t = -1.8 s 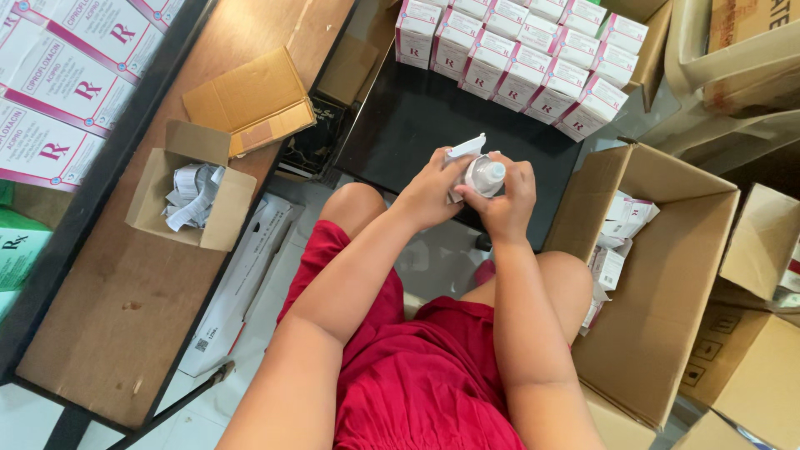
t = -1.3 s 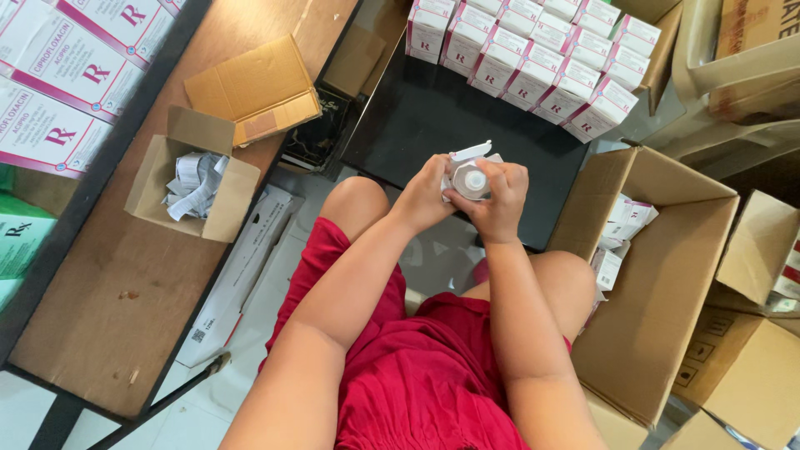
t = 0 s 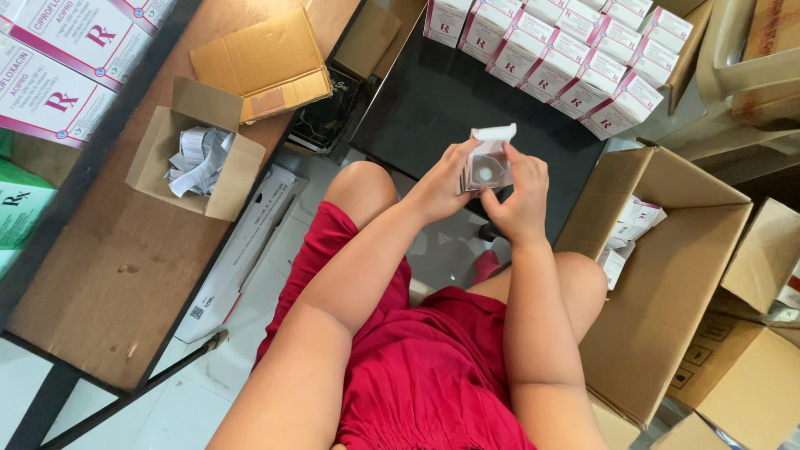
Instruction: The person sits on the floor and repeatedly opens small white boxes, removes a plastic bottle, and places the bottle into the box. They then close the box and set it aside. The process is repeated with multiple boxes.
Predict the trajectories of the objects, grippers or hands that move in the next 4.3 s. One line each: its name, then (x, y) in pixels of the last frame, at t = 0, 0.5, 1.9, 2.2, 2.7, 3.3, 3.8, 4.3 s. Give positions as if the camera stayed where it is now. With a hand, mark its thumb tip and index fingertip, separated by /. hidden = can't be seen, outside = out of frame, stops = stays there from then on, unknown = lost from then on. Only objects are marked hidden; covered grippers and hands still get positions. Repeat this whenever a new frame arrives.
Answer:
white and pink medicine box: (488, 162) (490, 170) (485, 174) (486, 171) (488, 175) (432, 67) (421, 64) (421, 64)
left hand: (480, 195)/(481, 143) (476, 192)/(475, 148) (481, 193)/(472, 149) (486, 191)/(474, 142) (474, 192)/(489, 173) (414, 74)/(431, 58) (476, 218)/(511, 194) (585, 376)/(610, 364)
right hand: (485, 187)/(501, 150) (520, 160)/(525, 149) (505, 176)/(504, 169) (497, 184)/(501, 179) (498, 181)/(499, 185) (482, 192)/(487, 185) (478, 208)/(481, 195) outside

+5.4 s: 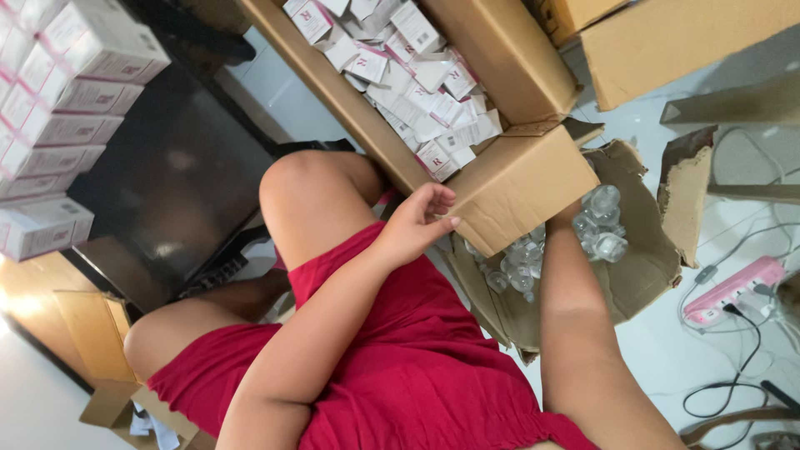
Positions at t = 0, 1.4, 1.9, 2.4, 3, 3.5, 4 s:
clear plastic bottle: hidden (122, 174) (115, 151) (120, 144) (121, 157) (144, 208) (144, 208)
white and pink medicine box: hidden hidden hidden hidden (414, 83) (337, 38) (214, 278)
left hand: (455, 224)/(452, 200) (218, 174)/(159, 182) (210, 174)/(149, 181) (210, 174)/(151, 180) (217, 175)/(155, 183) (185, 216)/(168, 219) (162, 342)/(147, 278)
right hand: (557, 176)/(571, 172) (395, 116)/(402, 96) (415, 149)/(418, 138) (408, 102)/(422, 103) (433, 80)/(428, 71) (402, 76)/(399, 33) (277, 246)/(266, 237)

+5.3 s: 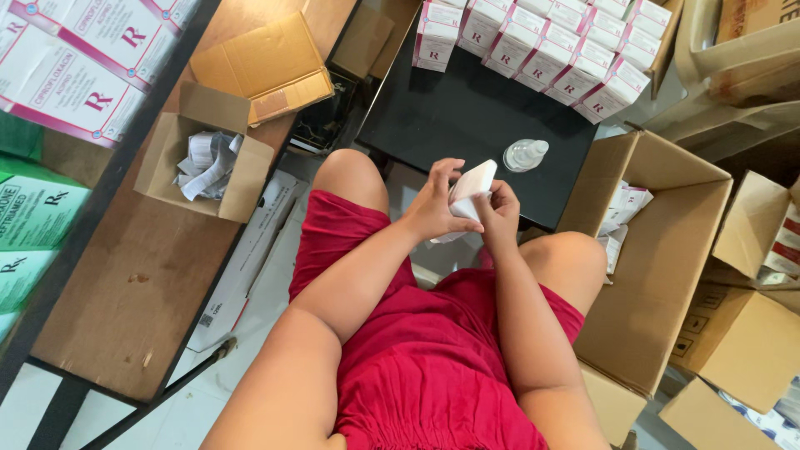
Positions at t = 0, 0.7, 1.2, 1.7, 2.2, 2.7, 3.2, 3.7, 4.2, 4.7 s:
white and pink medicine box: (469, 198) (465, 197) (464, 215) (462, 215) (452, 180) (472, 176) (488, 175) (480, 166) (482, 134) (472, 128)
left hand: (482, 230)/(459, 160) (452, 213)/(462, 178) (460, 228)/(456, 177) (465, 226)/(451, 170) (437, 157)/(433, 146) (437, 156)/(433, 154) (472, 200)/(489, 181) (465, 192)/(458, 150) (478, 165)/(462, 115) (246, 112)/(232, 94)
right hand: (479, 191)/(482, 189) (501, 184)/(498, 169) (493, 187)/(486, 181) (499, 191)/(495, 185) (500, 188)/(501, 161) (490, 181)/(488, 181) (496, 180)/(500, 196) (494, 187)/(501, 164) (476, 195)/(494, 172) (451, 198)/(457, 174)

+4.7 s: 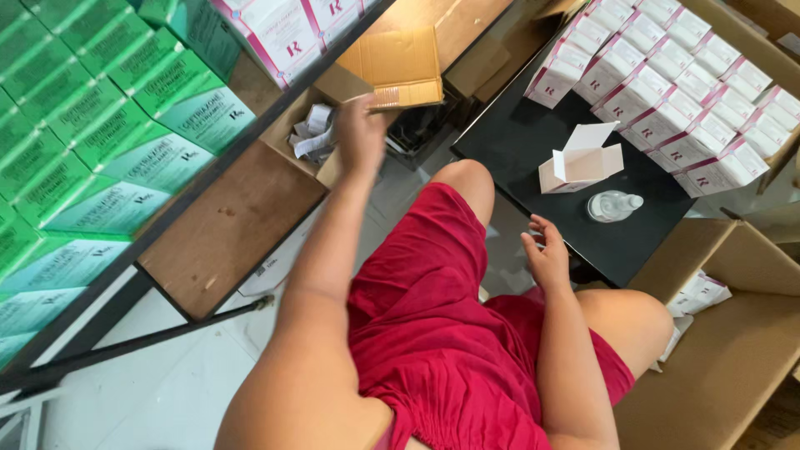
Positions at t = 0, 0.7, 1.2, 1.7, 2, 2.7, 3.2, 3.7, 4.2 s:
clear plastic bottle: (612, 206) (612, 206) (612, 206) (565, 235) (572, 239) (565, 226) (553, 221) (588, 214) (574, 176)
white and pink medicine box: (580, 164) (580, 164) (580, 164) (580, 164) (580, 164) (580, 164) (580, 164) (580, 164) (564, 177)
white paper label: hidden (462, 169) (545, 273) (536, 255) (539, 261) (537, 239) (528, 234) (559, 226) hidden
left hand: (376, 113)/(371, 96) (441, 194)/(432, 196) (514, 263)/(525, 263) (533, 269)/(529, 239) (519, 259)/(530, 234) (534, 258)/(548, 211) (530, 252)/(539, 214) (539, 244)/(539, 189) (553, 214)/(538, 163)
right hand: (526, 235)/(537, 215) (546, 234)/(547, 222) (584, 237)/(624, 229) (552, 237)/(559, 226) (558, 247)/(563, 233) (533, 248)/(559, 220) (527, 247)/(565, 208) (559, 230)/(582, 209) (552, 204)/(584, 179)

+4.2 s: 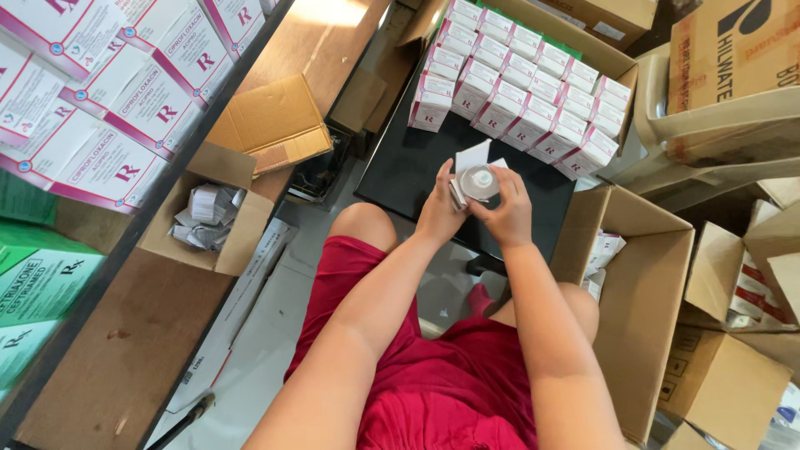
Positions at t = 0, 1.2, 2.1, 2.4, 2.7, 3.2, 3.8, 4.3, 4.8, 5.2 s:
white and pink medicine box: (472, 175) (481, 182) (484, 181) (484, 177) (479, 187) (479, 189) (462, 191) (412, 134) (397, 136) (397, 136)
left hand: (475, 205)/(447, 159) (472, 203)/(462, 158) (462, 201)/(456, 170) (462, 207)/(476, 181) (469, 232)/(471, 187) (471, 216)/(457, 170) (470, 213)/(454, 183) (428, 153)/(405, 125) (459, 188)/(440, 155) (528, 310)/(539, 276)
right hand: (470, 199)/(493, 168) (471, 204)/(489, 173) (493, 201)/(508, 183) (484, 202)/(496, 184) (497, 188)/(522, 165) (483, 200)/(486, 190) (474, 215)/(484, 196) (445, 226)/(449, 207) (463, 242)/(465, 224) (570, 364)/(574, 357)

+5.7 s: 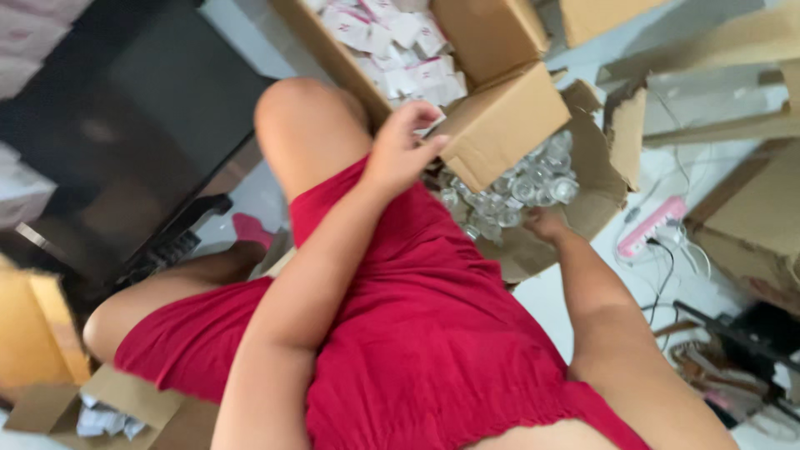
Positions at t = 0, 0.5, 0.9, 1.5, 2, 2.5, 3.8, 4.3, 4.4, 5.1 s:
clear plastic bottle: hidden hidden hidden (468, 184) (103, 126) (130, 123) (128, 128) (122, 126) (121, 124) (140, 127)
white and pink medicine box: hidden hidden hidden hidden hidden hidden hidden (367, 41) (376, 40) outside
left hand: (444, 140)/(435, 117) (439, 161)/(430, 137) (445, 163)/(435, 140) (436, 201)/(436, 129) (136, 102)/(75, 111) (163, 107)/(79, 141) (174, 117)/(83, 137) (167, 113)/(82, 130) (159, 111)/(83, 126) (170, 122)/(108, 135)
right hand: (514, 220)/(521, 205) (498, 188)/(502, 178) (482, 170)/(490, 169) (496, 195)/(493, 191) (385, 172)/(371, 146) (393, 87)/(398, 66) (378, 85)/(397, 52) (379, 73)/(387, 68) (383, 69)/(391, 66) outside

